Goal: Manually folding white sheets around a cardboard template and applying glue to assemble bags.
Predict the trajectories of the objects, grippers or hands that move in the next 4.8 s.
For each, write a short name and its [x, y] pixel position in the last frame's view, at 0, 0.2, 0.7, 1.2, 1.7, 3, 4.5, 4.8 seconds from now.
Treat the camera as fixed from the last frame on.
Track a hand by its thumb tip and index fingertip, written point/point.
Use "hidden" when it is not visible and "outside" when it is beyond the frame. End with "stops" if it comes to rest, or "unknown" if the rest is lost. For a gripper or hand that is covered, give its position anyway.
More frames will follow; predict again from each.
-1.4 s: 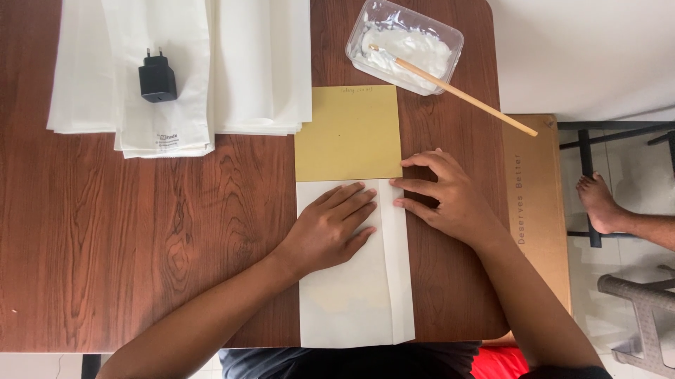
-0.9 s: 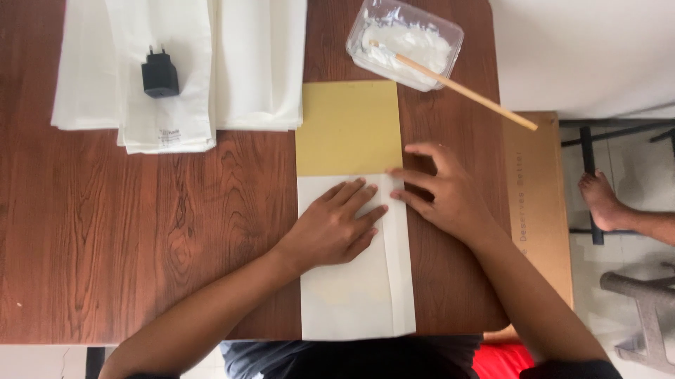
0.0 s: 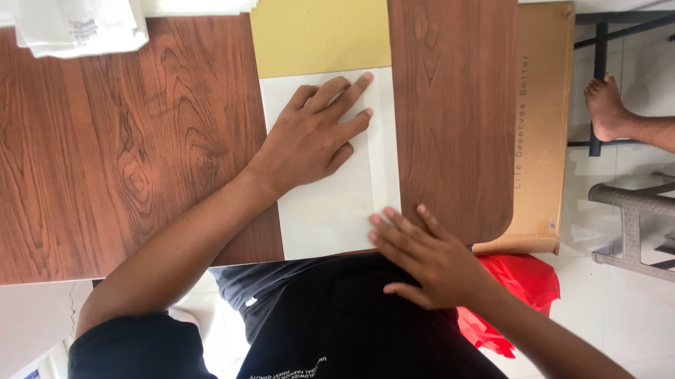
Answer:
left hand: [347, 137]/[362, 118] [346, 137]/[361, 118] [341, 130]/[363, 106] [331, 129]/[341, 122] [328, 138]/[340, 121] [333, 136]/[348, 116] [338, 133]/[355, 112] [338, 134]/[353, 112]
right hand: [380, 288]/[369, 234] [380, 300]/[367, 253] [357, 261]/[361, 225] [401, 222]/[410, 215] [447, 129]/[441, 128] outside outside outside

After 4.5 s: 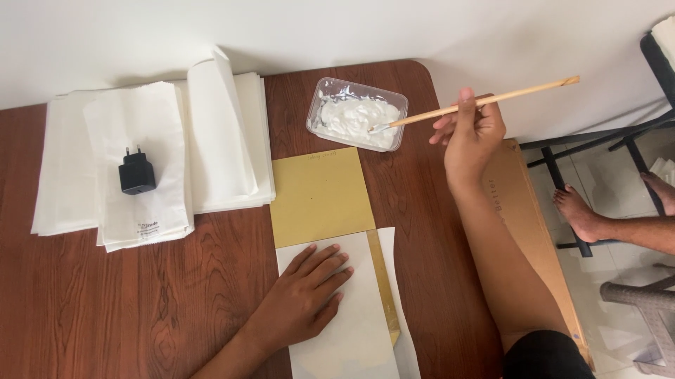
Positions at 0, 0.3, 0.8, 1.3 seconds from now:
wooden-handled glue brush: [475, 103] [477, 104] [485, 111] [470, 173]
left hand: [339, 291]/[350, 272] [339, 292]/[349, 272] [340, 292]/[347, 274] [336, 292]/[339, 262]
right hand: [469, 91]/[456, 109] [485, 88]/[463, 107] [494, 105]/[465, 111] [532, 181]/[513, 167]

